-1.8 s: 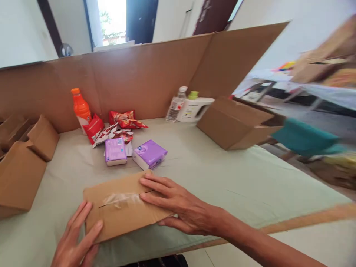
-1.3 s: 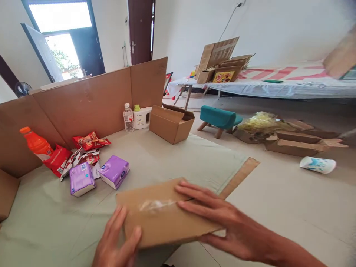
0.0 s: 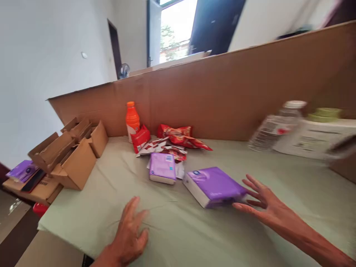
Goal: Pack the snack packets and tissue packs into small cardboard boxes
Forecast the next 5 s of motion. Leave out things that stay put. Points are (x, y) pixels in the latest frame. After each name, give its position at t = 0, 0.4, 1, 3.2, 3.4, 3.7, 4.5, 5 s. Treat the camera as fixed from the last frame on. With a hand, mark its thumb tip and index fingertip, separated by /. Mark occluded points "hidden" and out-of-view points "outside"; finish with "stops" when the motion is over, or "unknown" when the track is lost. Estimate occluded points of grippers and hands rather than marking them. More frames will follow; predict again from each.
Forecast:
small cardboard box with torn tape: (75, 166) (76, 164) (158, 226) (156, 223) (152, 239) (147, 230) (164, 220) (166, 215)
purple tissue pack: (214, 186) (208, 186) (194, 187) hidden (170, 212) (137, 211) (144, 208) (144, 208)
left hand: (136, 226)/(143, 211) (72, 166)/(71, 160) (121, 247)/(128, 255) (112, 240)/(124, 240) (111, 238)/(123, 241) (113, 237)/(123, 239) (130, 239)/(139, 224) (128, 216)/(135, 225)

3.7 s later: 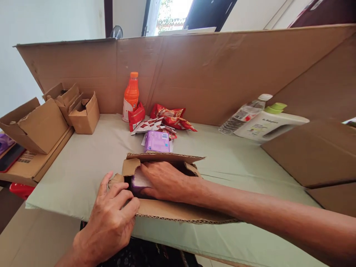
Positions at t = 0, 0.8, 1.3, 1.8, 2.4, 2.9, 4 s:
small cardboard box with torn tape: (164, 194) (175, 185) (173, 181) (170, 184) (174, 188) (169, 188) (173, 180)
purple tissue pack: (141, 180) (149, 177) stops
purple tissue pack: (157, 142) (157, 142) (157, 139) (155, 148) (229, 133) (203, 173) (186, 173)
left hand: (130, 205)/(139, 205) (143, 204)/(153, 191) (139, 185)/(145, 192) (137, 191)/(144, 193) (138, 207)/(150, 198) (142, 204)/(144, 199) (127, 195)/(130, 173)
right hand: (145, 188)/(141, 176) (196, 124)/(185, 128) (158, 145)/(156, 134) (159, 145)/(162, 142) (260, 140)/(230, 123) (225, 182)/(209, 164) (230, 166)/(213, 156)

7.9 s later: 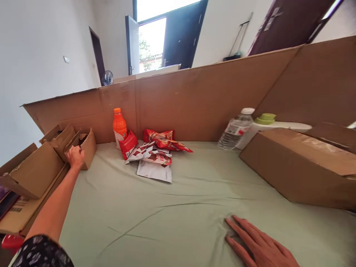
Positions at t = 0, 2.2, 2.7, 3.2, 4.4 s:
small taped cardboard box: (83, 149) hidden hidden (150, 222) (159, 236)
plain red snack packet: (128, 144) (128, 144) (126, 148) (147, 131) (166, 240)
right hand: (231, 238)/(222, 222) (158, 155)/(149, 147) (131, 140)/(126, 140) (151, 126)/(153, 127) (173, 211)/(166, 217)

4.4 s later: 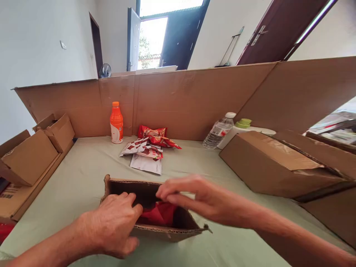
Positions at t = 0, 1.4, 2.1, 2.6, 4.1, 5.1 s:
small taped cardboard box: (153, 211) (160, 226) (156, 215) (156, 212) (174, 194) (338, 216)
white and brown snack packet: (133, 147) (147, 193) (135, 195) (153, 196) hidden hidden
left hand: (134, 245)/(135, 223) (135, 250)/(148, 216) (132, 244)/(146, 218) (126, 232)/(143, 212) (131, 200)/(146, 191) (218, 221)/(233, 208)
right hand: (165, 192)/(158, 198) (166, 190)/(160, 199) (154, 199)/(145, 199) (164, 180)/(152, 179) (201, 226)/(190, 193) unknown

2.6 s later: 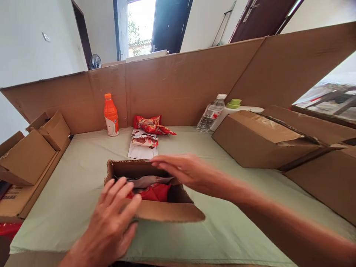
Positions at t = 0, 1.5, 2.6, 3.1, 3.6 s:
small taped cardboard box: (151, 194) (168, 177) (311, 178) stops
small plain cardboard box: (25, 158) (25, 158) (25, 158) (29, 163) (74, 169)
left hand: (126, 216)/(140, 196) (129, 187)/(142, 177) (210, 197)/(223, 183) (28, 162)/(22, 152) (55, 178)/(56, 176)
right hand: (158, 165)/(147, 166) (194, 202)/(183, 174) unknown

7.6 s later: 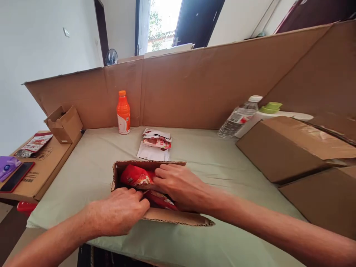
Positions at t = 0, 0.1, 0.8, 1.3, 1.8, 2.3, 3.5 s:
small plain cardboard box: (156, 194) (155, 194) (155, 192) (155, 190) (145, 186) (198, 190) (258, 147)
red printed snack packet: (160, 200) (159, 200) (146, 193) hidden hidden hidden hidden
red printed snack packet: (136, 177) (135, 179) (149, 183) hidden hidden hidden hidden
left hand: (127, 213)/(138, 215) (127, 213)/(138, 216) (118, 201)/(119, 187) (118, 189)/(121, 176) (107, 203)/(117, 188) (144, 190)/(166, 183) (176, 203)/(182, 196)
right hand: (155, 184)/(156, 188) (151, 189)/(155, 192) (179, 166)/(170, 158) (184, 190)/(167, 181) (170, 211)/(160, 184) (232, 222)/(223, 191) (205, 187)/(201, 177)

